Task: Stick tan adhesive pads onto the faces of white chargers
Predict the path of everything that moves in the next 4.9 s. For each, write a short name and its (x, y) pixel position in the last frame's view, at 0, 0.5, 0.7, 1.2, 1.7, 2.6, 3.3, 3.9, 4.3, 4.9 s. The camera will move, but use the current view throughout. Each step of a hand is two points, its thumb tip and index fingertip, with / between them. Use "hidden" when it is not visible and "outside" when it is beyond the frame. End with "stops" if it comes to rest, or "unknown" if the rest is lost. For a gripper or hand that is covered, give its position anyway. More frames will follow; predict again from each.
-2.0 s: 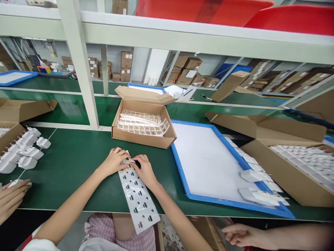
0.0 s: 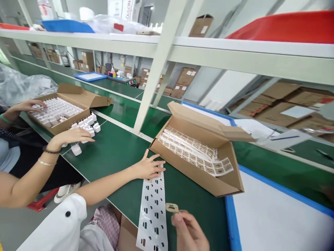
tan adhesive pad: (172, 208) (158, 208) (159, 209) (169, 210) outside outside outside outside outside outside
white charger: (76, 149) (76, 149) (76, 150) (83, 156) outside outside outside outside outside (156, 248)
left hand: (160, 175)/(164, 171) (83, 159)/(78, 151) (82, 154)/(73, 145) (86, 158)/(82, 153) outside/(176, 248) outside/(170, 248) outside/(167, 242) outside outside outside/(169, 248)
right hand: (174, 209)/(173, 216) (160, 210)/(160, 215) (163, 210)/(163, 215) (172, 214)/(171, 218) outside outside outside outside outside outside

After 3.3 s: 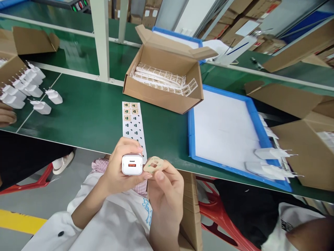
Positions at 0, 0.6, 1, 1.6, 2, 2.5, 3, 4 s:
tan adhesive pad: (153, 165) (143, 171) (140, 167) (139, 164) (139, 163) (139, 162) (139, 162) (139, 158)
white charger: (132, 165) (135, 166) (136, 163) (136, 160) (136, 160) (136, 159) (137, 159) (139, 158)
left hand: (154, 177)/(144, 151) (135, 178)/(148, 158) (135, 171)/(147, 157) (136, 170)/(147, 154) (137, 170)/(148, 155) (137, 168)/(148, 154) (138, 169)/(147, 153) (126, 162)/(144, 151)
right hand: (156, 169)/(153, 176) (147, 174)/(152, 184) (144, 171)/(151, 181) (143, 168)/(149, 178) (143, 168)/(149, 178) (142, 165)/(150, 176) (142, 163)/(149, 176) (140, 155)/(142, 153)

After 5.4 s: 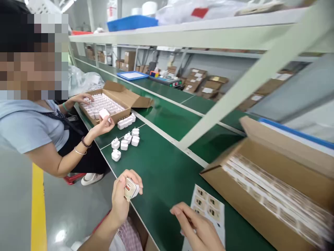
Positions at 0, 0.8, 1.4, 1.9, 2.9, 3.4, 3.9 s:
tan adhesive pad: (128, 189) (139, 126) (140, 127) (141, 128) (145, 126) (145, 166) outside
white charger: (131, 188) (140, 126) (140, 128) (141, 129) (145, 126) (147, 166) outside
left hand: (123, 172)/(137, 185) (133, 112)/(146, 127) (138, 117)/(147, 129) (141, 114)/(151, 126) (146, 112)/(151, 121) (155, 177)/(158, 172) outside
right hand: (174, 203)/(173, 218) (148, 136)/(142, 132) (148, 139)/(143, 132) (150, 142)/(144, 134) (151, 151)/(148, 142) unknown

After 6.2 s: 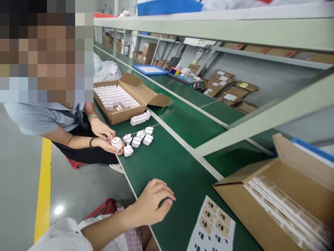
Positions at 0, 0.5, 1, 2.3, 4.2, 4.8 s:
white backing sheet of adhesive pads: (210, 239) (210, 239) (210, 239) (210, 239) outside outside
left hand: (171, 199)/(176, 200) (160, 188)/(166, 192) unknown

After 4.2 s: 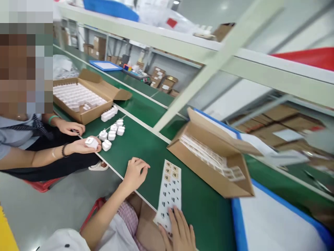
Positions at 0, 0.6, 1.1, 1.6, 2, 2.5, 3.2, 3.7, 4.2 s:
white backing sheet of adhesive pads: (169, 197) (180, 197) (182, 225) outside outside (199, 250) (214, 234) (247, 225) (247, 225)
tan adhesive pad: hidden hidden hidden hidden hidden (174, 199) (203, 198) (194, 192) outside
white charger: (106, 145) (106, 145) (106, 145) (106, 145) (106, 145) (106, 145) (106, 145) (109, 145) (212, 238)
left hand: (147, 168)/(152, 170) (171, 189)/(174, 179) (171, 196)/(176, 186) (171, 222)/(178, 218) (173, 218)/(176, 216) (171, 195)/(176, 195) (173, 171)/(179, 168) (119, 149)/(113, 144) outside/(207, 220)
right hand: (161, 227)/(165, 208) (197, 210)/(178, 199) (173, 194)/(171, 183) (181, 229)/(177, 221) (177, 226)/(173, 222) (177, 201)/(175, 201) (208, 203)/(199, 205) (199, 196)/(195, 199) outside

